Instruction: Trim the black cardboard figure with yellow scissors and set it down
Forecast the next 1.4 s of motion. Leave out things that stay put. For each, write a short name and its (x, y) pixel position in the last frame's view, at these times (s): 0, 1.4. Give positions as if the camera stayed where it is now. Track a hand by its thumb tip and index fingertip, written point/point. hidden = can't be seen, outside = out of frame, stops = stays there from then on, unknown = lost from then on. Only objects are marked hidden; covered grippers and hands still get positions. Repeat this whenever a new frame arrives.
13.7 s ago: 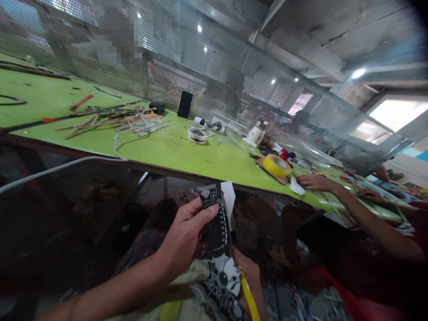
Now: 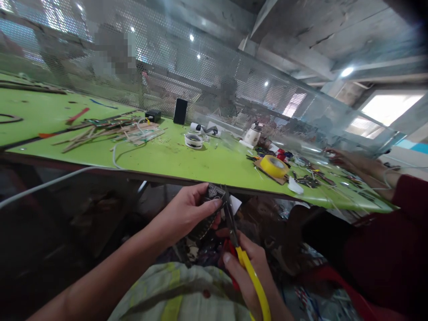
black printed cardboard figure: (204, 223) (190, 229)
right hand: (223, 256)/(216, 238) (237, 257)/(223, 243)

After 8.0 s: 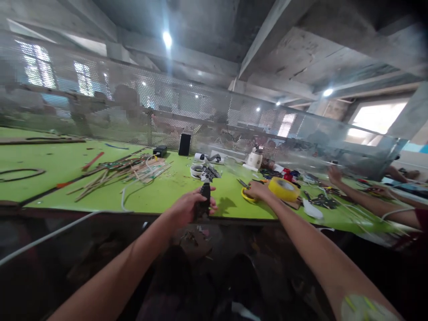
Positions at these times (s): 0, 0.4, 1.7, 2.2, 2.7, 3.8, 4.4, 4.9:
black printed cardboard figure: (207, 187) (209, 184) (210, 188) (209, 188) hidden (236, 196) (228, 195) (234, 184)
left hand: (209, 200)/(215, 190) (209, 187)/(215, 181) (212, 187)/(218, 188) (212, 184)/(216, 184) unknown
right hand: (245, 189)/(247, 187) (240, 256)/(236, 245) unknown

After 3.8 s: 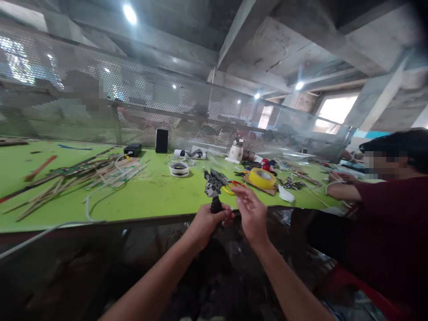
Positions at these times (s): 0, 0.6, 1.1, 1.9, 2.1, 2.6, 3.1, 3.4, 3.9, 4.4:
black printed cardboard figure: (215, 193) (207, 192) (213, 181) (207, 160) (205, 162) (208, 167) stops
left hand: (234, 211)/(232, 212) (225, 203)/(224, 212) (216, 193)/(224, 195) (206, 166)/(210, 166) (203, 174)/(209, 171) (206, 179)/(212, 176) (206, 175)/(210, 178) (205, 173)/(211, 177) (204, 178)/(205, 177) (205, 176)/(207, 176)
right hand: (237, 198)/(234, 192) (255, 210)/(251, 210) (216, 181)/(217, 188) (209, 149)/(210, 154) (205, 154)/(206, 158) (217, 149)/(216, 152) (214, 153)/(214, 155) (214, 155)/(214, 156) (214, 155)/(214, 157) (220, 148)/(216, 156)

